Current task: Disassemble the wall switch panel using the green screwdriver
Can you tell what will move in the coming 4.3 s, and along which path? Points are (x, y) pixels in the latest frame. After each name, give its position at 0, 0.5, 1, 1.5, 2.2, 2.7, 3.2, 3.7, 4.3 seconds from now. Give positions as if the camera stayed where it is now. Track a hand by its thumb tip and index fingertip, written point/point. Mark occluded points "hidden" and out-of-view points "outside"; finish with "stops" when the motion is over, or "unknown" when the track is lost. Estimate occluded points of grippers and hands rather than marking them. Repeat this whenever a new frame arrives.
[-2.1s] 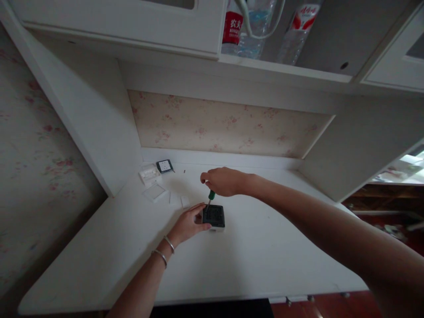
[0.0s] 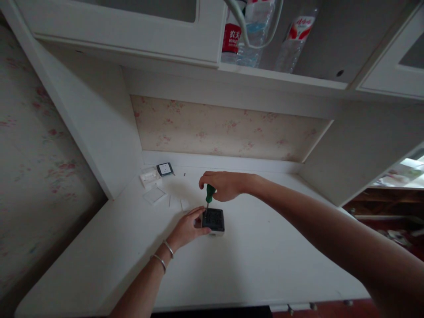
green screwdriver: (209, 194) (213, 197) (217, 197) (216, 197) (211, 196) (222, 191) (254, 213) (255, 220) (251, 220)
left hand: (209, 231)/(208, 210) (185, 207)/(185, 201) (202, 184)/(205, 179) (204, 218)/(208, 213) (205, 219)/(208, 216) (205, 217)/(209, 215) (205, 213)/(206, 219) (207, 210)/(204, 212) (207, 204)/(203, 207)
right hand: (210, 195)/(202, 190) (211, 197)/(206, 191) (216, 192)/(210, 190) (217, 199)/(208, 189) (212, 199)/(205, 191) (230, 190)/(221, 187) (262, 212)/(260, 207) (264, 220)/(263, 215) (260, 223)/(260, 218)

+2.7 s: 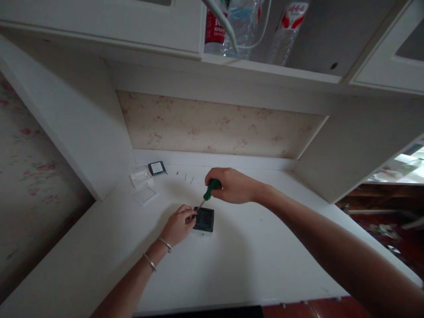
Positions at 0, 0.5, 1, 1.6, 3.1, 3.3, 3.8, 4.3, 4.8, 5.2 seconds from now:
green screwdriver: (209, 193) (243, 214) (244, 221) (240, 221) (235, 200) (228, 198) (224, 198) (211, 193) stops
left hand: (194, 218)/(199, 216) (194, 214)/(196, 220) (197, 211)/(195, 213) (197, 205)/(194, 207) (206, 228)/(202, 207) stops
right hand: (216, 192)/(208, 188) (250, 214)/(249, 208) (253, 222)/(252, 216) (249, 225)/(250, 219) (251, 179)/(241, 187) (238, 177)/(231, 188) (232, 177)/(226, 188) (205, 181)/(211, 183) (211, 190)/(218, 188) (212, 194)/(212, 186)

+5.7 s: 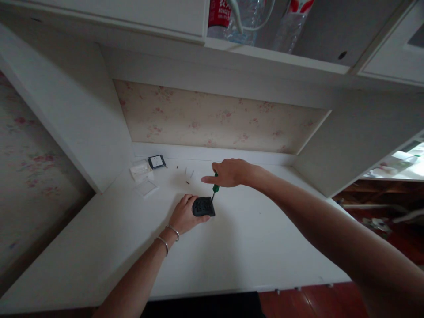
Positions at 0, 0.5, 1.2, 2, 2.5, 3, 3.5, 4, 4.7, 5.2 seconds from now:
right hand: (211, 181)/(216, 174) (211, 181)/(209, 181) (213, 182)/(207, 179) (211, 184)/(205, 176) (210, 181)/(209, 175) (214, 183)/(205, 178) (215, 184)/(208, 175) (219, 186)/(208, 179) (217, 187)/(210, 183) (216, 187)/(210, 180)

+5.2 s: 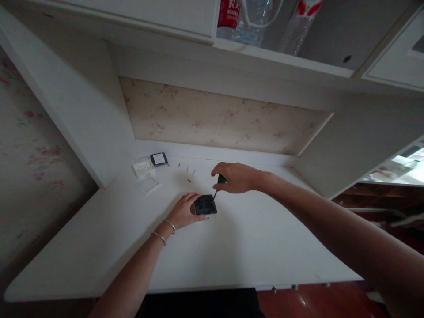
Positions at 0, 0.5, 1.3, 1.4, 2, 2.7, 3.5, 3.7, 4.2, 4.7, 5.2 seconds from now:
green screwdriver: (220, 184) (219, 186) (219, 190) (219, 188) (221, 188) (221, 190) (240, 198) (242, 207) (244, 211) stops
left hand: (206, 218)/(202, 196) (205, 217)/(203, 196) (205, 217)/(203, 197) (205, 217)/(203, 197) (205, 217)/(202, 197) (205, 216)/(202, 196) (206, 203)/(210, 199) (214, 203)/(216, 205) (215, 202)/(214, 205) (213, 200)/(213, 202) (215, 198)/(213, 200)
right hand: (219, 184)/(213, 177) (222, 185)/(213, 182) (222, 190)/(214, 187) (218, 192)/(213, 184) (224, 188)/(217, 186) (221, 187)/(216, 182) (247, 197)/(247, 195) (249, 207)/(248, 205) (251, 211)/(250, 209) stops

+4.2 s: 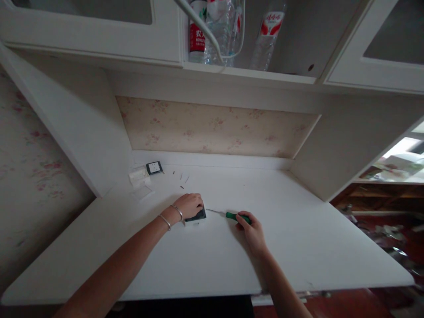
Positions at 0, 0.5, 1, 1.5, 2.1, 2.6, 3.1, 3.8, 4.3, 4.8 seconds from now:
green screwdriver: (231, 216) (231, 216) (231, 216) (240, 209) (210, 190) (201, 188) (203, 188) (203, 189) stops
left hand: (203, 207)/(203, 211) (202, 206)/(202, 208) (205, 203)/(203, 206) (196, 218)/(192, 201) (193, 221)/(192, 201) (194, 222)/(192, 202) (193, 221)/(192, 202) (191, 217)/(189, 200) (193, 220)/(189, 199) (193, 219)/(188, 198)
right hand: (238, 215)/(238, 214) (237, 216)/(238, 215) (238, 216)/(238, 215) (249, 200)/(252, 198) (219, 168)/(216, 178) (198, 174)/(199, 179) (199, 186)/(207, 182) (205, 191)/(202, 189) (212, 187)/(204, 188) (202, 187)/(204, 184)

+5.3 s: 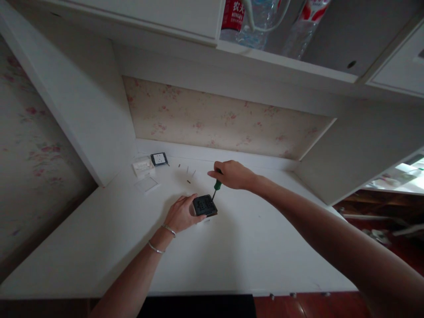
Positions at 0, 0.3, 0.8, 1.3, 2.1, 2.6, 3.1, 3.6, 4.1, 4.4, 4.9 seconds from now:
green screwdriver: (218, 184) (216, 185) (216, 185) (216, 185) (216, 186) (217, 184) (216, 182) (232, 188) (226, 212) (227, 215) hidden
black switch module: (205, 206) (205, 206) (205, 206) (205, 207) (205, 206) (204, 206) (202, 203) (200, 198) (199, 198) (201, 196) (197, 192)
left hand: (203, 216)/(198, 195) (203, 216)/(201, 199) (203, 216)/(201, 198) (204, 216)/(201, 199) (203, 216)/(203, 200) (204, 215)/(201, 199) (203, 211)/(199, 196) (199, 207)/(194, 192) (199, 208)/(193, 191) (199, 207)/(192, 189) (196, 200)/(188, 186)
right hand: (212, 175)/(215, 176) (213, 182)/(212, 178) (211, 177)/(213, 177) (216, 183)/(205, 175) (218, 184)/(210, 182) (219, 185)/(215, 180) (228, 181)/(219, 185) (240, 190)/(238, 187) (231, 222)/(226, 216) (217, 193)/(213, 189) (203, 188)/(201, 185)

